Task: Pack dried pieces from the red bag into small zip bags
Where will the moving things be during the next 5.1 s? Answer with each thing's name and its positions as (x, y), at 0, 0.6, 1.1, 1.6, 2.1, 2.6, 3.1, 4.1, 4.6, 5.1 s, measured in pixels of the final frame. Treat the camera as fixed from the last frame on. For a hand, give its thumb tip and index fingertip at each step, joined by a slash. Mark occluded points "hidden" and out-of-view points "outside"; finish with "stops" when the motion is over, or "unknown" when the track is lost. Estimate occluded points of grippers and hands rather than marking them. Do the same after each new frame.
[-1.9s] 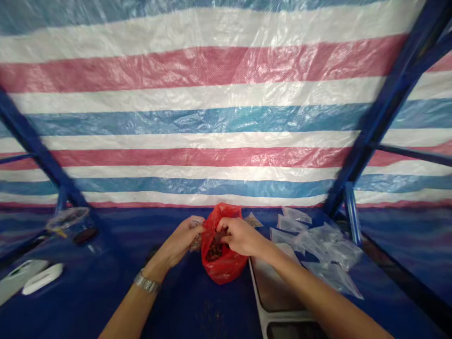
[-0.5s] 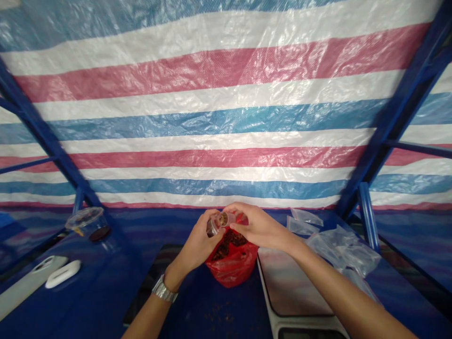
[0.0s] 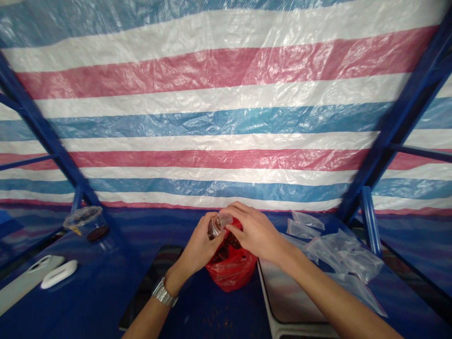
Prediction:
small clear zip bag: (214, 228) (212, 228) (205, 220) (219, 228) (224, 225) (216, 236) (214, 234) (213, 237) (215, 237) (217, 225)
small clear scoop cup: (225, 220) (226, 219) (233, 240) (238, 242) stops
left hand: (227, 230)/(223, 219) (227, 228)/(222, 221) (218, 220)/(211, 210) (230, 243)/(224, 217) (229, 231)/(233, 224) (223, 242)/(218, 245) (222, 241)/(217, 240) (223, 242)/(217, 242) (224, 242)/(223, 241) (221, 228)/(228, 221)
right hand: (231, 225)/(218, 218) (230, 226)/(222, 216) (231, 238)/(226, 233) (229, 219)/(225, 222) (231, 217)/(231, 216) (237, 242)/(236, 241) (234, 245)/(233, 238) (235, 244)/(228, 240) (228, 232)/(226, 236) (229, 216)/(225, 215)

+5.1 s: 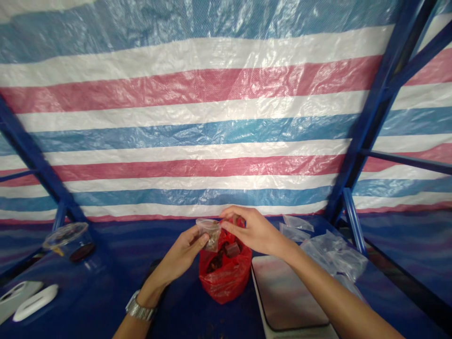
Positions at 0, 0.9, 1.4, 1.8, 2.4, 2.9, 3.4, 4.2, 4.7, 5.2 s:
small clear zip bag: (210, 234) (281, 282) (281, 280) (281, 280) (280, 284) (274, 262) (226, 247) (266, 247) (285, 286) (285, 286)
left hand: (214, 236)/(221, 228) (225, 245)/(230, 241) (210, 232)/(210, 221) (204, 227)/(209, 225) (203, 228)/(210, 227) (204, 229)/(210, 231) (202, 229)/(209, 233) (202, 230)/(209, 235) (205, 231)/(211, 234) (203, 229)/(207, 232)
right hand: (222, 223)/(218, 223) (268, 254)/(268, 260) (281, 230)/(274, 231) (281, 236)/(277, 240) (267, 263)/(272, 254) (270, 271)/(265, 253) (226, 251)/(216, 239) (257, 256)/(253, 231) (291, 243)/(285, 227) (290, 248)/(285, 248)

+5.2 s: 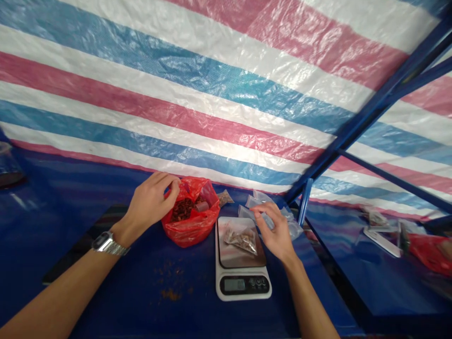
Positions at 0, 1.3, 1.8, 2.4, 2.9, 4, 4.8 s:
small clear zip bag: (240, 239) (219, 210) (215, 224) (212, 220) (215, 223) (220, 228) (222, 209)
left hand: (176, 182)/(179, 186) (211, 217)/(212, 206) (206, 214)/(214, 207) (203, 212)/(214, 207) (209, 212)/(217, 211) (213, 220)/(209, 229) (207, 228)/(212, 207)
right hand: (255, 213)/(250, 212) (220, 216)/(219, 197) (222, 211)/(219, 210) (223, 208)/(222, 211) (224, 209)/(223, 216) (219, 217)/(219, 224) (216, 196)/(214, 199)

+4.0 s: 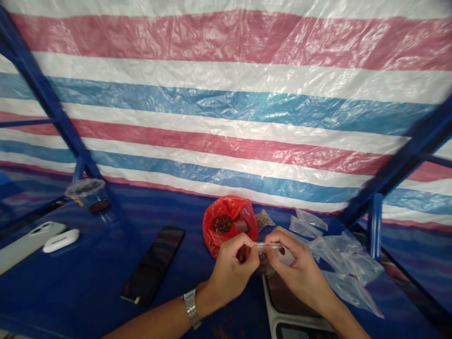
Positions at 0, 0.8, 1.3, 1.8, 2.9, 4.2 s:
small clear zip bag: (266, 257) (268, 236) hidden hidden (271, 229) (271, 229)
small clear scoop cup: (241, 226) (241, 226) (230, 212) (220, 228) (230, 230) (230, 230)
black smartphone: (153, 265) (153, 265) (153, 265) (153, 265) (146, 268) (159, 239)
left hand: (258, 248)/(255, 260) (253, 258)/(256, 234) (250, 269)/(261, 245) (259, 280)/(268, 280) (250, 262)/(259, 246) (238, 237)/(248, 231)
right hand: (265, 246)/(265, 254) (261, 223)/(258, 227) (231, 211)/(228, 215) (213, 224)/(209, 231) (168, 258)/(168, 254) (257, 197)/(262, 203)

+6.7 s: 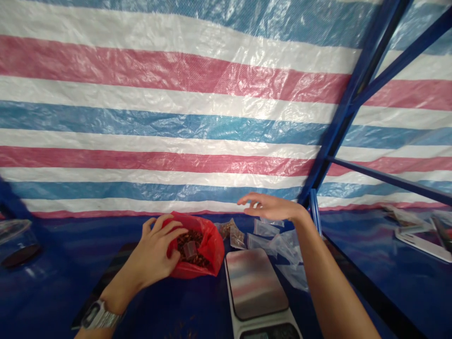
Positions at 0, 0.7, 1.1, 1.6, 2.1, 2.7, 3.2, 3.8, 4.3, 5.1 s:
red plastic bag of dried pieces: (196, 246) (191, 251) (183, 257) stops
small clear zip bag: (274, 222) (273, 227) (229, 228) (183, 238) (174, 237) (173, 233) (164, 228) (164, 232) (172, 234) (183, 236)
small clear scoop cup: (190, 250) (190, 250) (190, 250) (190, 250) (189, 251) (192, 249) (202, 245) (198, 251) (195, 241) (193, 231)
left hand: (172, 249)/(188, 234) (171, 238)/(178, 239) (198, 245)/(200, 228) (187, 228)/(192, 224) (180, 237)/(170, 233) (175, 236)/(172, 234) (171, 227)/(168, 226) (172, 229)/(169, 231) unknown
right hand: (245, 214)/(236, 207) (259, 217)/(259, 214) (227, 213)/(224, 218) (197, 225)/(191, 225) (191, 257)/(196, 250) (195, 253)/(191, 244) (202, 253)/(202, 245) (203, 255)/(192, 250) (199, 247)/(195, 241) (200, 232)/(183, 233)

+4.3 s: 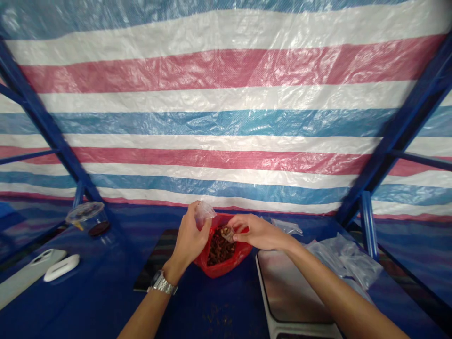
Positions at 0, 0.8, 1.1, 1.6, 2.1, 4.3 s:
small clear zip bag: (207, 223) (217, 227) (215, 225) (208, 221) (204, 226) (210, 223)
small clear scoop cup: (228, 233) (227, 222) (222, 220) (228, 202) (232, 238) (235, 224)
right hand: (232, 238)/(227, 232) (234, 225)/(218, 223) (232, 221)/(214, 215) (235, 210)/(224, 200) (240, 238)/(230, 237) (241, 231)/(237, 225)

